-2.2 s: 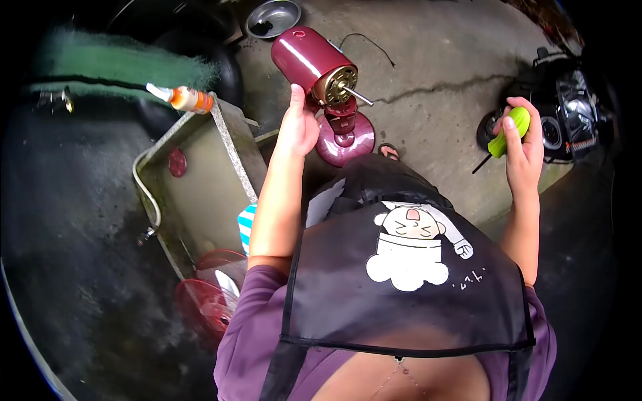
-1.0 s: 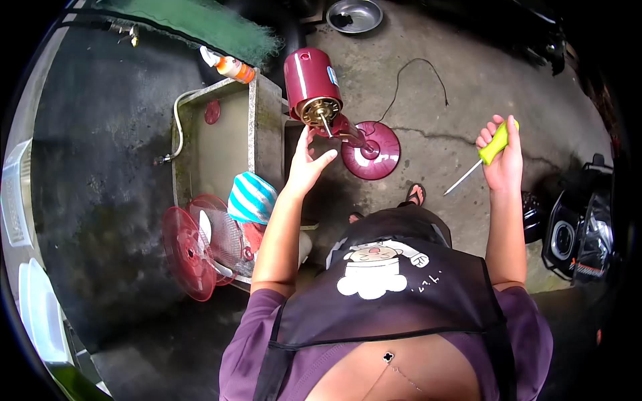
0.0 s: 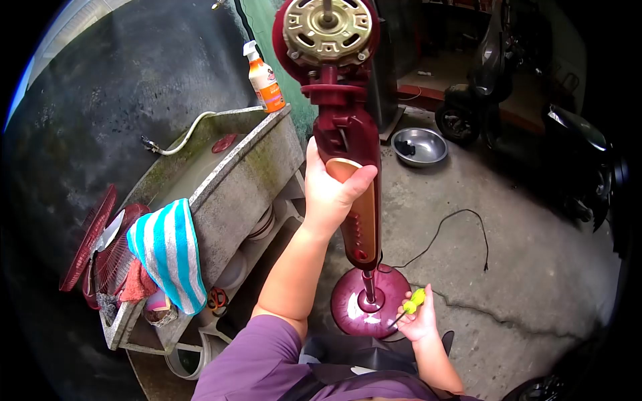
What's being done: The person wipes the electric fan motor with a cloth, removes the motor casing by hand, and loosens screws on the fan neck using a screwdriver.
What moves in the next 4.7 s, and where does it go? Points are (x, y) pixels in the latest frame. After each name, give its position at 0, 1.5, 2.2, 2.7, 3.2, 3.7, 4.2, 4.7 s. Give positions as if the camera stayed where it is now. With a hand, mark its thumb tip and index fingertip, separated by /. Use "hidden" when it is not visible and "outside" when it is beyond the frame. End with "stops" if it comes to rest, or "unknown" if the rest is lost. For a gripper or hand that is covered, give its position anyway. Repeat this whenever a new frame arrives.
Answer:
maroon pedestal fan: (351, 170) (453, 170) (459, 193) (449, 192) (445, 202) (448, 196) (440, 202) (440, 203)
screwdriver with lime green handle: (411, 306) (428, 300) (438, 308) (442, 319) (434, 326) (435, 325) (439, 326) (440, 327)
left hand: (377, 171)/(342, 122) (475, 178)/(429, 118) (480, 198)/(434, 136) (471, 169)/(452, 139) (478, 180)/(471, 142) (476, 180)/(475, 141) (446, 174)/(470, 141) (420, 157)/(481, 150)
right hand: (431, 282)/(412, 296) (443, 282)/(428, 292) (452, 283)/(433, 296) (456, 294)/(437, 309) (449, 299)/(430, 315) (450, 298)/(431, 315) (454, 299)/(435, 316) (454, 302)/(436, 318)

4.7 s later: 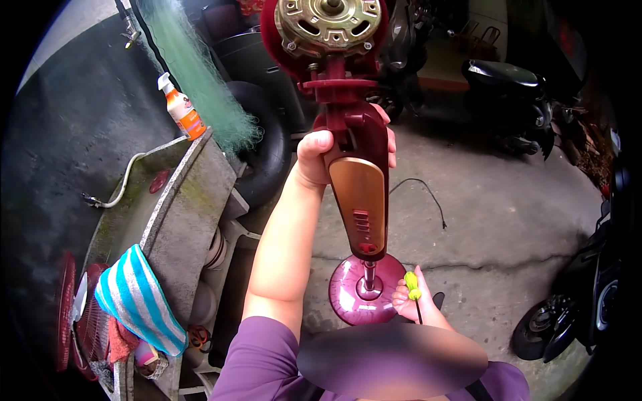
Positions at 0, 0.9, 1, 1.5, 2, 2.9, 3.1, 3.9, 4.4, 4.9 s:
maroon pedestal fan: (357, 175) (404, 169) (409, 170) (414, 169) (411, 166) (406, 169) (414, 173) (414, 175) (412, 173) (413, 168)
screwdriver with lime green handle: (414, 292) (404, 299) (403, 298) (409, 292) (413, 291) (419, 271) (500, 209) (498, 170) (503, 172) (512, 132)
left hand: (323, 139)/(387, 116) (312, 146)/(390, 125) (315, 146)/(391, 126) (325, 143)/(393, 131) (318, 146)/(394, 131) (311, 144)/(393, 131) (313, 147)/(397, 131) (316, 148)/(394, 131) (312, 148)/(392, 132) (365, 129)/(375, 87)
right hand: (419, 265)/(407, 285) (411, 276)/(399, 291) (412, 277)/(401, 291) (421, 272)/(409, 282) (423, 271)/(415, 282) (434, 260)/(424, 265) (537, 220)/(515, 199) (502, 222)/(515, 158) (496, 217)/(524, 155) (568, 138)/(525, 134)

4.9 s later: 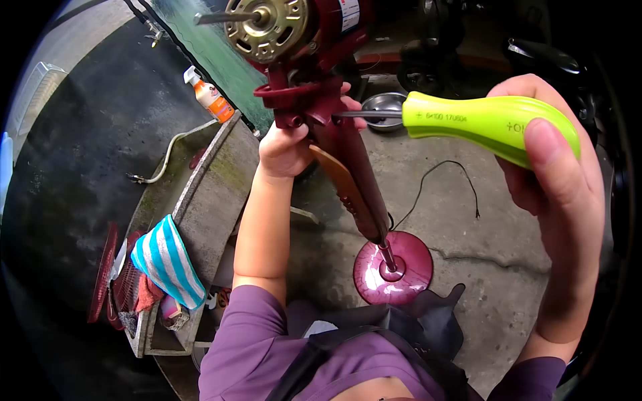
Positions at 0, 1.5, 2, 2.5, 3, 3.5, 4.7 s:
maroon pedestal fan: (343, 160) (274, 167) (274, 167) (318, 170) (278, 170) (278, 170) (356, 179)
screwdriver with lime green handle: (441, 116) (449, 131) (455, 120) (409, 127) (431, 146) (444, 142) (355, 253)
left hand: (297, 126)/(335, 77) (381, 193)/(330, 139) (418, 165)/(379, 128) (353, 137)/(290, 99) (395, 191)/(346, 142) (412, 177)/(352, 118) (367, 150)/(292, 105)
right hand: (529, 121)/(490, 118) (479, 181)/(446, 159) (504, 90)/(487, 140) (465, 177)/(420, 124) (466, 225)/(427, 202) (464, 169)/(458, 159) (460, 238)/(464, 238)

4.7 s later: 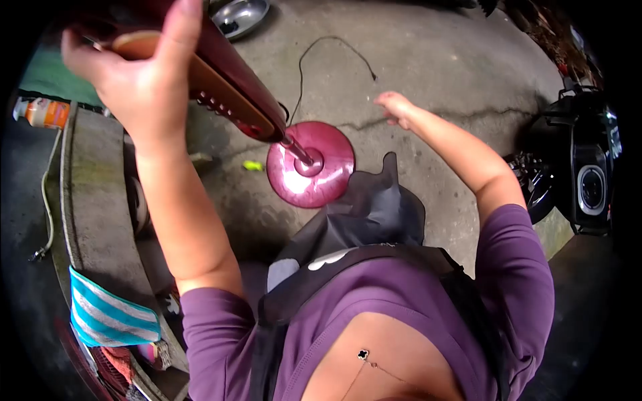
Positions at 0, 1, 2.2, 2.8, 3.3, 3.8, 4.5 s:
maroon pedestal fan: (206, 65) (289, 92) (266, 31) (185, 64) (165, 75) (172, 62) (169, 56)
screwdriver with lime green handle: (254, 165) (228, 140) (274, 195) (395, 27) (283, 1) outside outside
left hand: (198, 3)/(82, 28) (233, 154)/(227, 158) (227, 201)/(228, 200) unknown
right hand: (373, 100)/(376, 100) (266, 144)/(274, 140) (285, 181)/(275, 209) (487, 51)/(454, 3) unknown

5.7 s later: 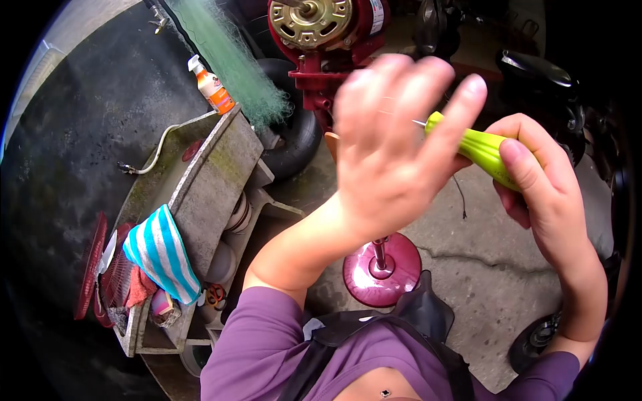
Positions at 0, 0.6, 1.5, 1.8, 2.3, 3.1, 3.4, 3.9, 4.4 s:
maroon pedestal fan: (329, 125) (353, 150) (341, 143) (339, 141) (339, 141) (339, 141) (339, 141) (354, 152) (320, 148)
screwdriver with lime green handle: (441, 128) (433, 129) (421, 111) (427, 141) (419, 151) (428, 164) (424, 134) (432, 135) (440, 146)
left hand: (448, 151)/(438, 88) (385, 137)/(289, 76) (374, 133)/(273, 80) (418, 155)/(379, 73) (422, 144)/(440, 126) (415, 149)/(428, 132) (370, 133)/(274, 91) (378, 127)/(297, 75) (422, 152)/(423, 108)
right hand: (501, 140)/(486, 149) (472, 164)/(477, 161) (488, 147)/(463, 129) (479, 185)/(457, 206) (470, 214)/(460, 146) (479, 208)/(443, 172) (477, 201)/(479, 111) (470, 175)/(462, 143) (466, 170)/(443, 163)

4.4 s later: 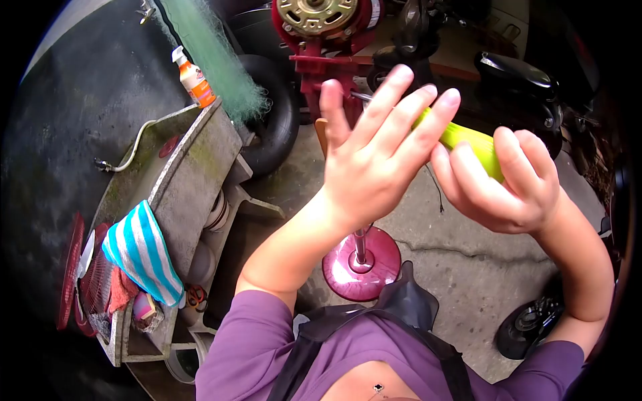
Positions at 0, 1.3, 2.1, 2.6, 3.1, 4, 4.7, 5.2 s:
maroon pedestal fan: (326, 130) (326, 130) (341, 131) (323, 126) (323, 126) (370, 143) (372, 151) (372, 151)
screwdriver with lime green handle: (441, 130) (425, 118) (415, 118) (453, 134) (430, 120) (477, 143) (472, 149) (457, 150)
left hand: (422, 137)/(428, 96) (397, 144)/(325, 76) (370, 119)/(305, 79) (426, 142)/(432, 83) (389, 133)/(303, 75) (363, 131)/(319, 79) (367, 137)/(314, 82) (368, 136)/(319, 85)
right hand: (463, 153)/(446, 144) (465, 146)/(459, 133) (465, 162)/(444, 119) (468, 158)/(457, 146) (466, 142)/(458, 122) (508, 182)/(505, 147) (485, 182)/(489, 156) (470, 171)/(462, 146)

